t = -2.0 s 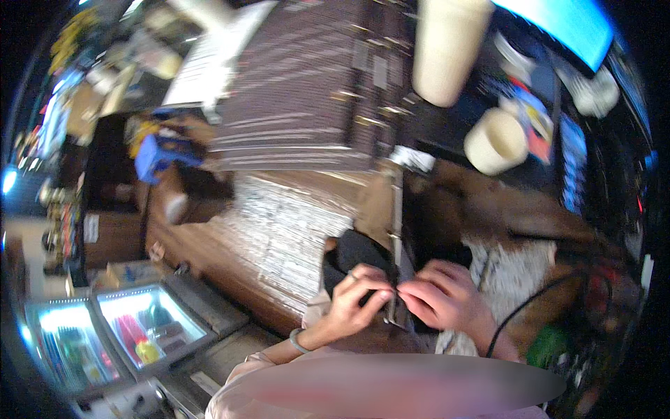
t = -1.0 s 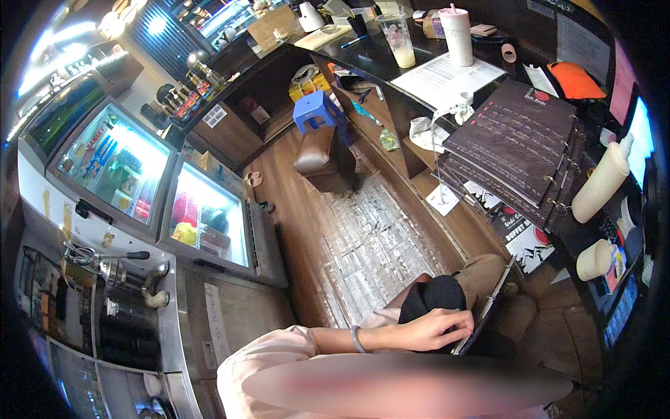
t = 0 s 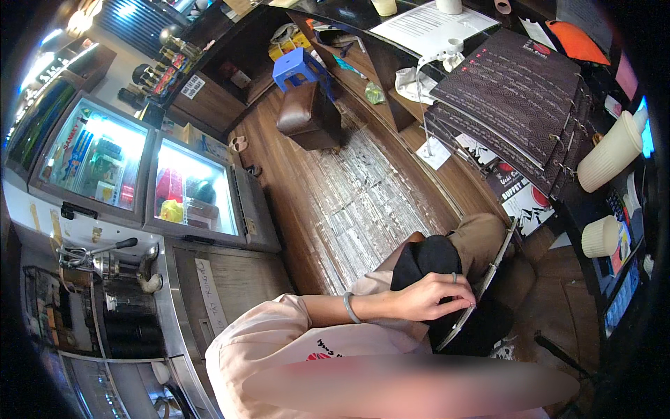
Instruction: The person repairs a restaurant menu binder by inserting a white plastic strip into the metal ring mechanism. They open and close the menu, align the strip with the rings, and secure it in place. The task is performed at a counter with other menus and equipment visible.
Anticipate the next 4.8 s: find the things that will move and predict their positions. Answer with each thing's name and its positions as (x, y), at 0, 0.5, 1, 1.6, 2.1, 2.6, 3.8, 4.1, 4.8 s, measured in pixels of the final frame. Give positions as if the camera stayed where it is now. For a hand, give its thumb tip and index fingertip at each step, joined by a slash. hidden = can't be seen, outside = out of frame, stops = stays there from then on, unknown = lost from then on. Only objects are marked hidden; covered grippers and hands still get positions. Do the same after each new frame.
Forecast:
dark ring-bound sushi menu: (482, 283) (483, 278) (475, 271) (447, 320) (451, 331) (447, 323) (478, 287) (499, 275) (502, 275)
small metal binder ring: hidden hidden (460, 295) (427, 346) hidden hidden (452, 314) (475, 305) (484, 291)
left hand: (466, 307)/(471, 303) (466, 301)/(468, 298) (450, 304)/(452, 297) (415, 349)/(419, 344) (418, 352)/(419, 348) (415, 344)/(416, 340) (444, 312)/(449, 307) (466, 303)/(473, 299) (479, 289)/(480, 285)
right hand: (489, 313)/(497, 306) (478, 314)/(486, 310) (456, 305)/(464, 298) (424, 355)/(431, 354) unknown

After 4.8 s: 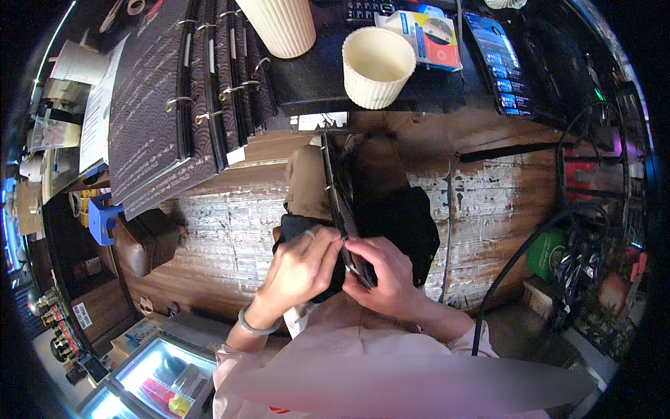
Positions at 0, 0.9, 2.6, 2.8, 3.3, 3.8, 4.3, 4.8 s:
dark ring-bound sushi menu: (342, 207) (355, 232) (339, 206) (340, 197) (360, 202) (348, 199) (359, 195) (360, 205)
small metal binder ring: (343, 240) (377, 280) (351, 238) (360, 236) (377, 231) (381, 226) (386, 221) (381, 234)
left hand: (336, 245)/(333, 242) (367, 286)/(367, 280) (336, 251)/(343, 238) (345, 252)/(362, 234) (367, 246)/(365, 227) (347, 255)/(364, 234) (376, 227)/(377, 215) (373, 241)/(371, 233)
right hand: (345, 278)/(346, 242) (384, 281)/(380, 273) (348, 275)/(358, 229) (358, 274)/(374, 226) (373, 275)/(396, 228) (355, 278)/(380, 234) (390, 232)/(388, 221) (390, 234)/(389, 225)

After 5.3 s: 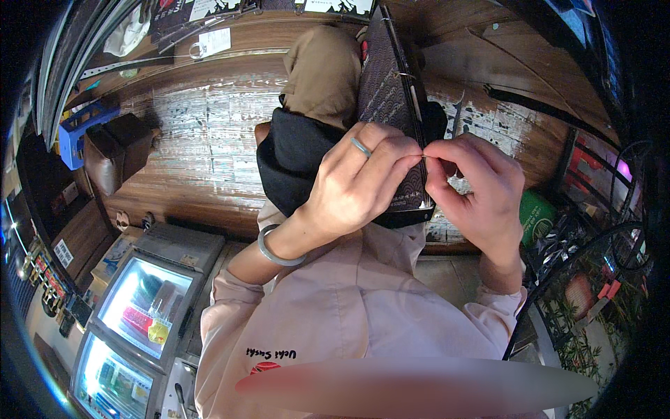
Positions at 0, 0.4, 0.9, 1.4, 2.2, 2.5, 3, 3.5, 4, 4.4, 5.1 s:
dark ring-bound sushi menu: (393, 105) (396, 104) (395, 104) (391, 104) (393, 111) (383, 127) (374, 116) (380, 120) (379, 124) (375, 95) (395, 111)
small metal binder ring: (423, 155) (430, 153) (430, 153) (422, 152) (414, 158) (423, 154) (412, 138) (420, 138) (421, 142) (419, 146) (414, 155)
left hand: (407, 155)/(408, 148) (415, 159)/(416, 148) (417, 159)/(420, 148) (405, 157)/(409, 146) (401, 177)/(399, 171) (496, 380)/(503, 377) outside outside/(529, 412) outside (466, 273)/(447, 249) (399, 159)/(404, 150)
right hand: (431, 166)/(434, 152) (434, 163)/(442, 155) (432, 167)/(443, 165) (421, 165)/(428, 163) (426, 175)/(431, 160) (435, 156)/(437, 152) (422, 144)/(422, 140) (432, 139)/(433, 138) (436, 143)/(435, 140) (429, 156)/(428, 147) (425, 164)/(433, 160)

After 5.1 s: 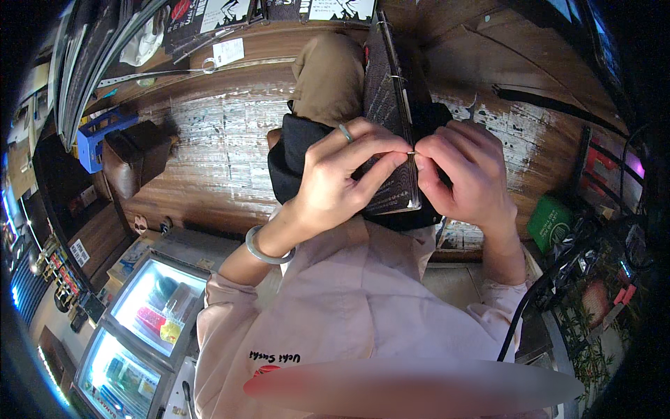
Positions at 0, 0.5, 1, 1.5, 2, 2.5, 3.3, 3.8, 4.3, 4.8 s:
dark ring-bound sushi menu: (390, 110) (392, 110) (385, 112) (385, 114) (408, 113) (408, 109) (347, 157) (343, 161) (357, 150) (384, 138)
small metal binder ring: (411, 153) (418, 160) (413, 165) (414, 165) (450, 163) hidden hidden hidden hidden hidden
left hand: (397, 157)/(401, 148) (405, 161)/(406, 155) (398, 165)/(399, 158) (399, 170)/(397, 162) (429, 174)/(438, 156) (416, 181)/(427, 143) unknown
right hand: (424, 161)/(430, 157) (426, 172)/(442, 171) (418, 175)/(433, 178) (421, 175)/(424, 167) (454, 169)/(449, 167) (449, 164)/(448, 158) (434, 149)/(430, 134) (426, 136)/(420, 127) (471, 120)/(462, 101) (424, 147)/(421, 141)

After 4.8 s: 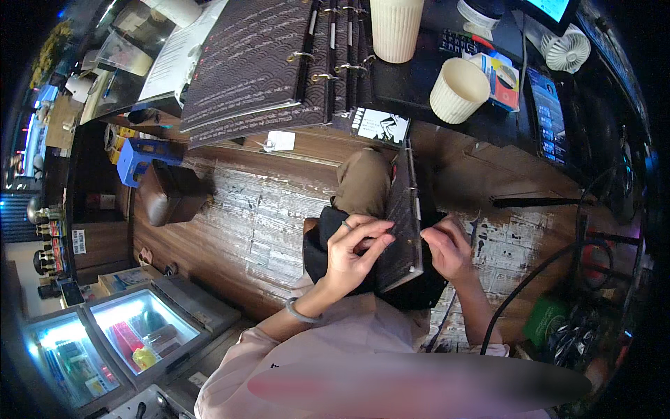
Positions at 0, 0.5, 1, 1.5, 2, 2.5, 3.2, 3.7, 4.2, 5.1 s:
dark ring-bound sushi menu: (403, 220) (407, 245) (407, 245) (407, 245) (407, 245) (391, 207) (386, 224) (391, 229) (392, 230) (353, 235)
small ribbed cream cup: (459, 90) (459, 90) (460, 86) (432, 70) stops
small colorful cardboard box: (499, 81) (499, 81) (498, 75) (484, 72) hidden hidden hidden hidden hidden hidden
left hand: (388, 238)/(389, 228) (379, 232)/(374, 242) (448, 117)/(481, 92) (437, 166)/(463, 154) (380, 261)/(372, 244) (391, 255)/(381, 210) (344, 268)/(332, 257) (357, 279)/(350, 278) (343, 273)/(349, 271) (317, 274)/(329, 282)
right hand: (427, 238)/(425, 230) (502, 163)/(503, 157) (498, 108)/(504, 104) (488, 100)/(497, 88) (510, 144)/(535, 129) (401, 253)/(403, 239) (422, 226)/(445, 204) (424, 251)/(449, 223) (443, 251)/(461, 225) (420, 276)/(438, 251)

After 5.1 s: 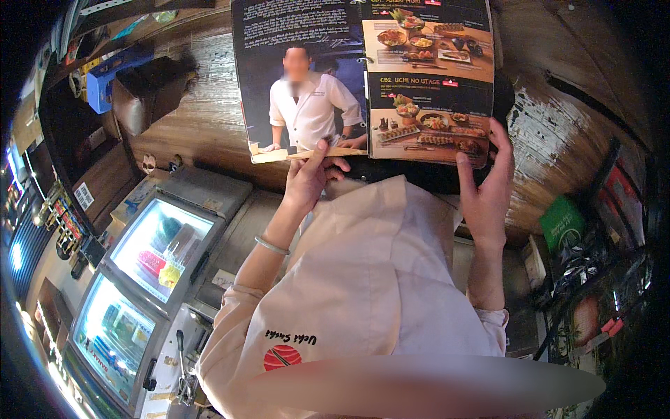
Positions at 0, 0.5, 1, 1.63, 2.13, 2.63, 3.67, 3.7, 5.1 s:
dark ring-bound sushi menu: (366, 84) (384, 73) (395, 61) (401, 58) (406, 59) (405, 62) (407, 67) stops
left hand: (320, 141)/(337, 148) (346, 147)/(360, 158) (474, 401)/(486, 400) (469, 417)/(480, 412) outside/(470, 414) outside/(476, 404) unknown
right hand: (466, 153)/(494, 123) (505, 144)/(516, 132) (481, 87)/(515, 70) (514, 46)/(512, 48) (509, 55)/(507, 57) (507, 54)/(508, 55) (467, 48)/(472, 33) (421, 44)/(424, 23) (149, 211)/(54, 175)

